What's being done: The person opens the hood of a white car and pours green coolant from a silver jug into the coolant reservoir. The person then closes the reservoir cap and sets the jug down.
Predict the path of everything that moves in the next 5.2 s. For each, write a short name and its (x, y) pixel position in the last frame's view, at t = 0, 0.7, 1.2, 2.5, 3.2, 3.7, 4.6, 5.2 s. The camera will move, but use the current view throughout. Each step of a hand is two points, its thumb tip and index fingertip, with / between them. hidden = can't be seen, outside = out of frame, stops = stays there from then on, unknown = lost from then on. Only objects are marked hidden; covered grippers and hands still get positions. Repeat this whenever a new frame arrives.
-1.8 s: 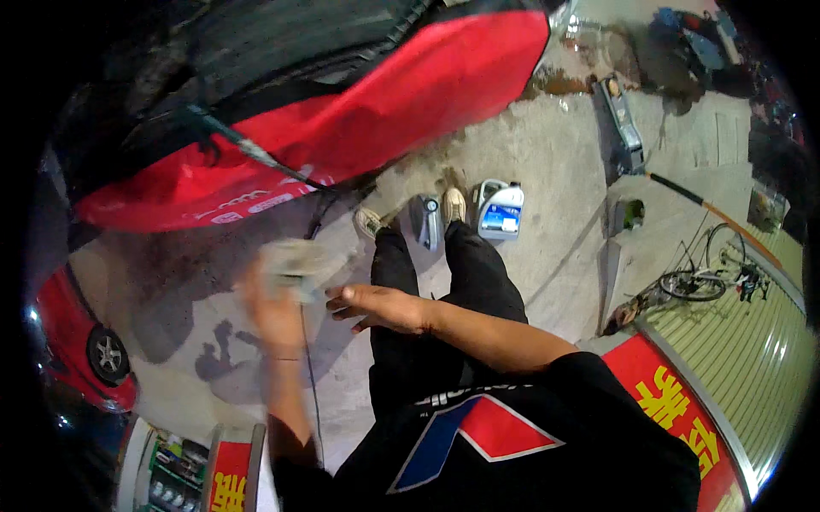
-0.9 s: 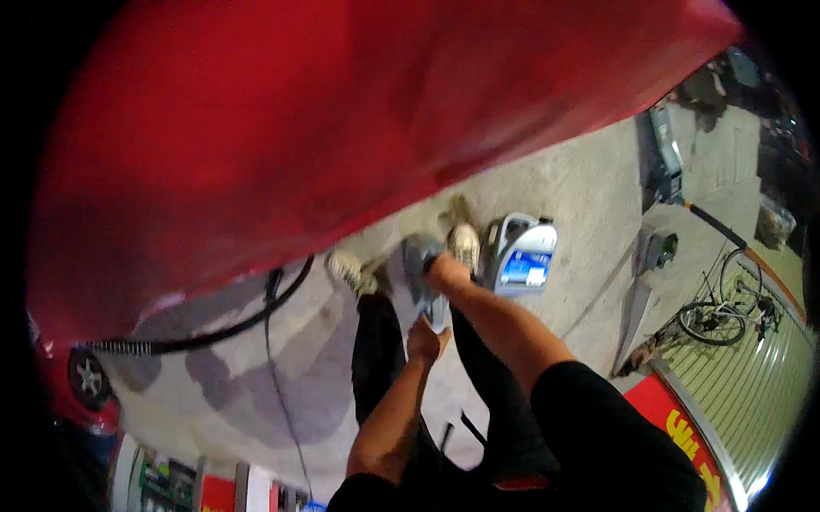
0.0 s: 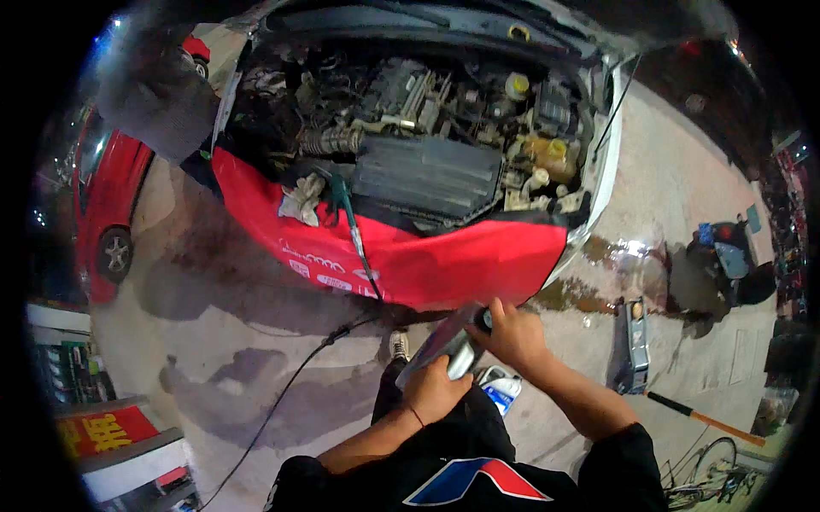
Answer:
silver coolant jug with blue label: (445, 348) (434, 178) (427, 196) (447, 201) (456, 208) stops
black jug cap: (484, 319) (465, 144) (514, 97) hidden hidden hidden hidden hidden
white foil seal: hidden hidden (451, 144) (452, 123) (471, 132) (481, 131) stops
left hand: (467, 378)/(449, 371) (400, 188)/(402, 176) (413, 210)/(403, 193) (434, 191)/(423, 182) (447, 202)/(435, 189) stops
right hand: (474, 332)/(491, 307) (425, 139)/(432, 113) (486, 85)/(483, 60) (471, 133)/(460, 114) (498, 146)/(488, 129) (492, 132)/(493, 116) (482, 137)/(477, 121) (479, 126)/(480, 116)

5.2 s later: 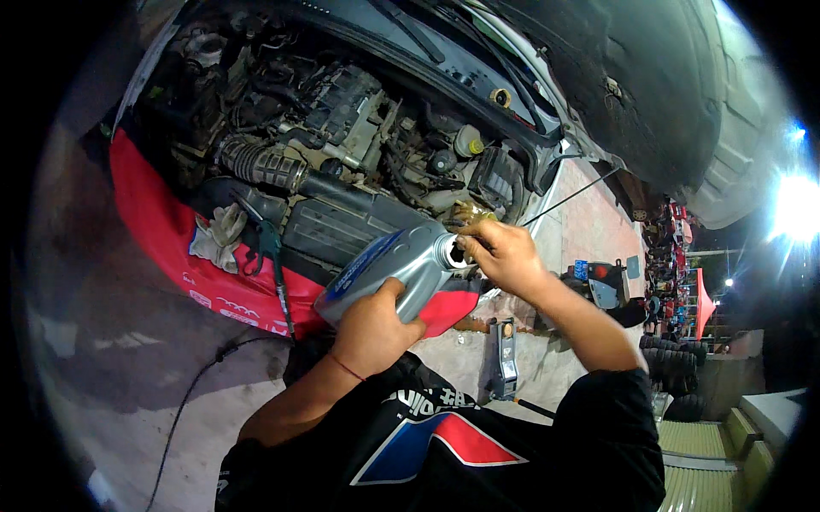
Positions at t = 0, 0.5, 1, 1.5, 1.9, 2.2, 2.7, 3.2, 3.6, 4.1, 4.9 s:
silver coolant jug with blue label: (391, 274) (411, 276) (444, 303) (503, 313) (502, 298) (491, 289) (488, 284) (487, 288) (513, 286) (502, 300) (501, 298)
white foil seal: (461, 248) (456, 349) hidden hidden hidden hidden hidden hidden hidden hidden hidden
left hand: (415, 320)/(401, 297) (407, 320)/(390, 296) (434, 345)/(421, 322) (528, 331)/(519, 314) (520, 276)/(506, 281) (504, 254)/(492, 264) (497, 242)/(485, 250) (503, 255)/(491, 261) (519, 321)/(503, 304) (507, 333)/(491, 308) (501, 330)/(487, 312)
right hand: (462, 245)/(465, 233) (456, 350)/(451, 343) (435, 365)/(431, 360) (500, 316)/(484, 302) (518, 308)/(503, 294) (516, 316)/(500, 298) (517, 316)/(498, 302) (511, 318)/(494, 304) (537, 304)/(537, 295) (548, 302)/(547, 296) (495, 349)/(495, 354)

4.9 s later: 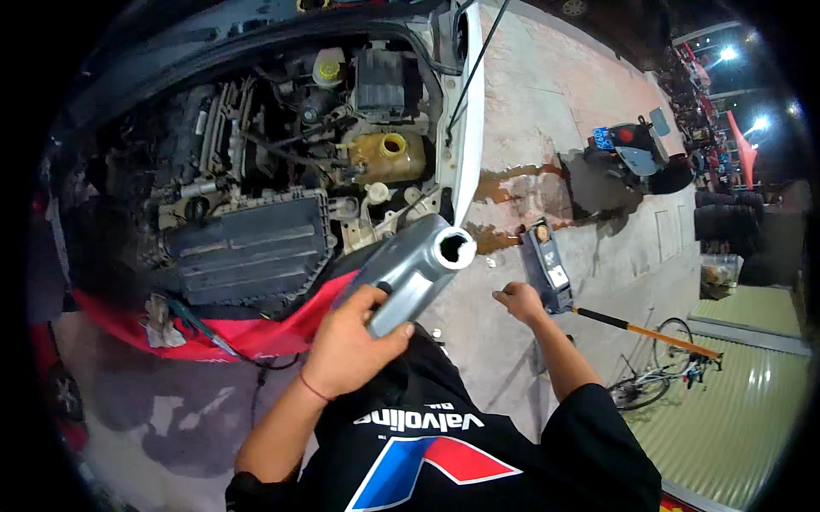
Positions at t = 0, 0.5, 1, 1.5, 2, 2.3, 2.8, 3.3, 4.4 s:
silver coolant jug with blue label: (404, 275) (472, 256) (429, 232) (430, 234) (425, 235) (426, 235) (424, 235) stops
left hand: (409, 330)/(389, 303) (459, 294)/(441, 269) (398, 183)/(390, 204) (384, 172)/(380, 194) (380, 172)/(379, 194) (379, 174)/(376, 194) (379, 172)/(380, 196) stops
right hand: (495, 294)/(500, 296) (464, 256)/(441, 245) (465, 248)/(463, 233) (489, 255)/(467, 247) (485, 256)/(463, 252) (486, 254)/(464, 252) (485, 255)/(464, 252) (486, 258)/(462, 254) (490, 265)/(465, 261)

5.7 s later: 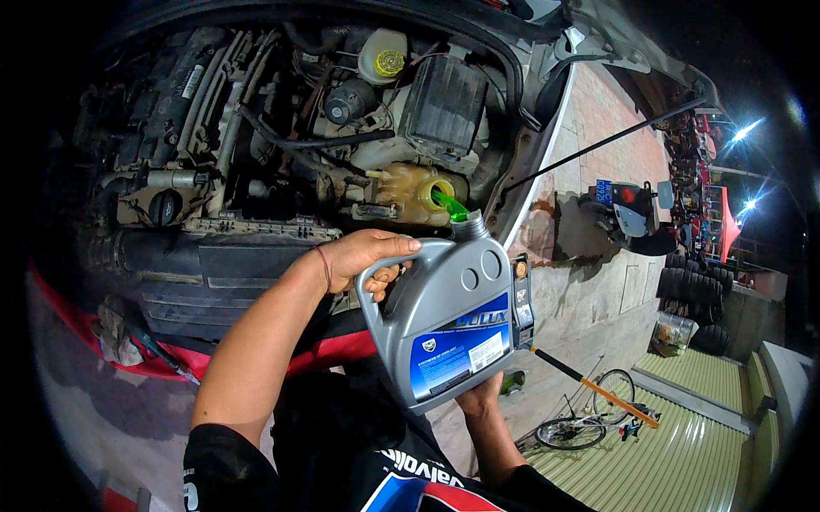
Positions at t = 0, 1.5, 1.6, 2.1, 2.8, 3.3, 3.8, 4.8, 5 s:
silver coolant jug with blue label: (443, 315) (441, 314) (442, 314) (465, 329) (438, 368) (439, 380) (431, 370) (422, 368) (419, 370)
left hand: (418, 242)/(410, 266) (405, 238)/(398, 264) (405, 237)/(398, 264) (478, 331)/(450, 335) (462, 425)/(432, 401) (466, 455)/(460, 417) (241, 205)/(230, 192) (230, 207)/(223, 198) (229, 208)/(221, 198)
right hand: (495, 342)/(473, 332) (495, 352)/(470, 336) (495, 351)/(470, 335) (490, 331)/(469, 310) (432, 445)/(439, 423) (433, 435)/(457, 411) (429, 427)/(437, 420) (406, 440)/(417, 434) (406, 441)/(416, 433)

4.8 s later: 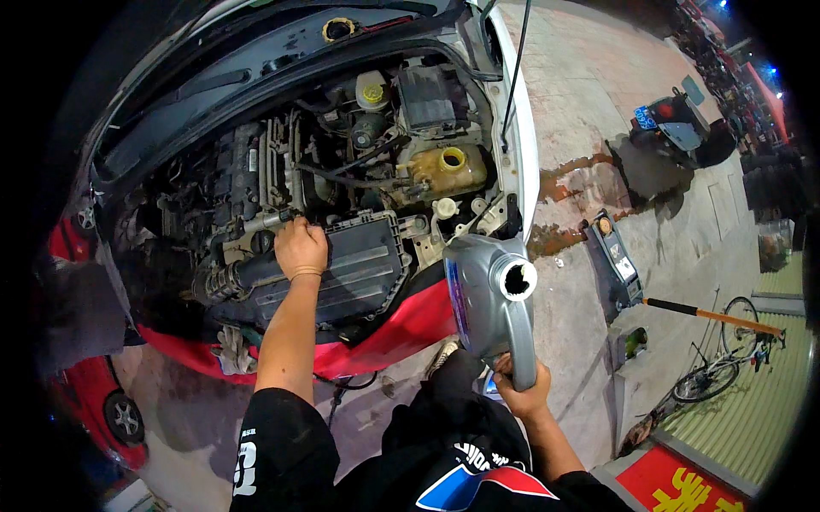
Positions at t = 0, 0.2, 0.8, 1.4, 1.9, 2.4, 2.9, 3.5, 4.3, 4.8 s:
silver coolant jug with blue label: (491, 301) (490, 304) (489, 303) (488, 301) (488, 302) (491, 300) (494, 300) (492, 300) (501, 281) (510, 287)
right hand: (494, 377)/(504, 369) (495, 378)/(503, 368) (495, 376)/(504, 368) (496, 375)/(504, 366) (496, 375)/(504, 365) (498, 371)/(506, 362) (501, 372)/(508, 367) (497, 373)/(505, 366) (520, 346)/(529, 338) (513, 340)/(528, 332)

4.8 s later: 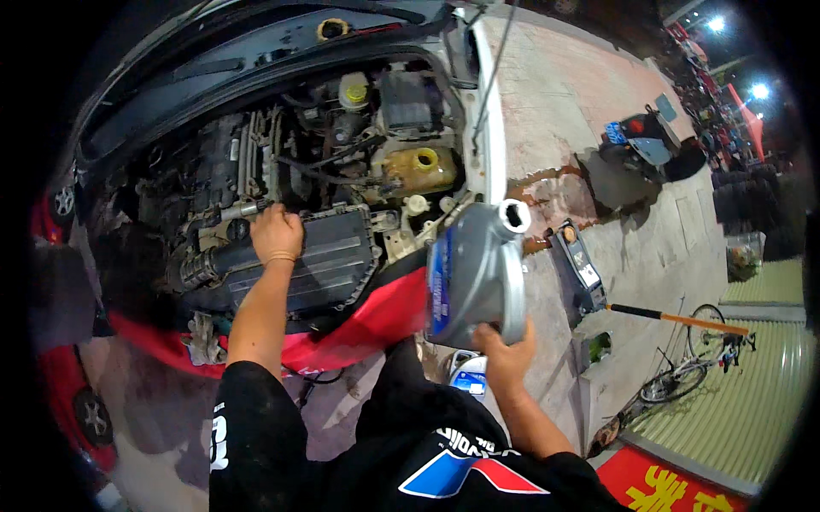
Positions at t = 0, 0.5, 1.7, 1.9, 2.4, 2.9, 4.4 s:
silver coolant jug with blue label: (477, 275) (444, 279) (467, 240) stops
left hand: (287, 214)/(281, 210) (451, 324)/(420, 311) (456, 203)/(438, 222) (446, 195)/(429, 216) (438, 184)/(425, 206) stops
right hand: (480, 326)/(495, 319) (404, 367)/(410, 335) (512, 244)/(490, 232) (514, 245)/(493, 234) (516, 243)/(494, 235) (524, 248)/(501, 242) (523, 249)/(504, 242)

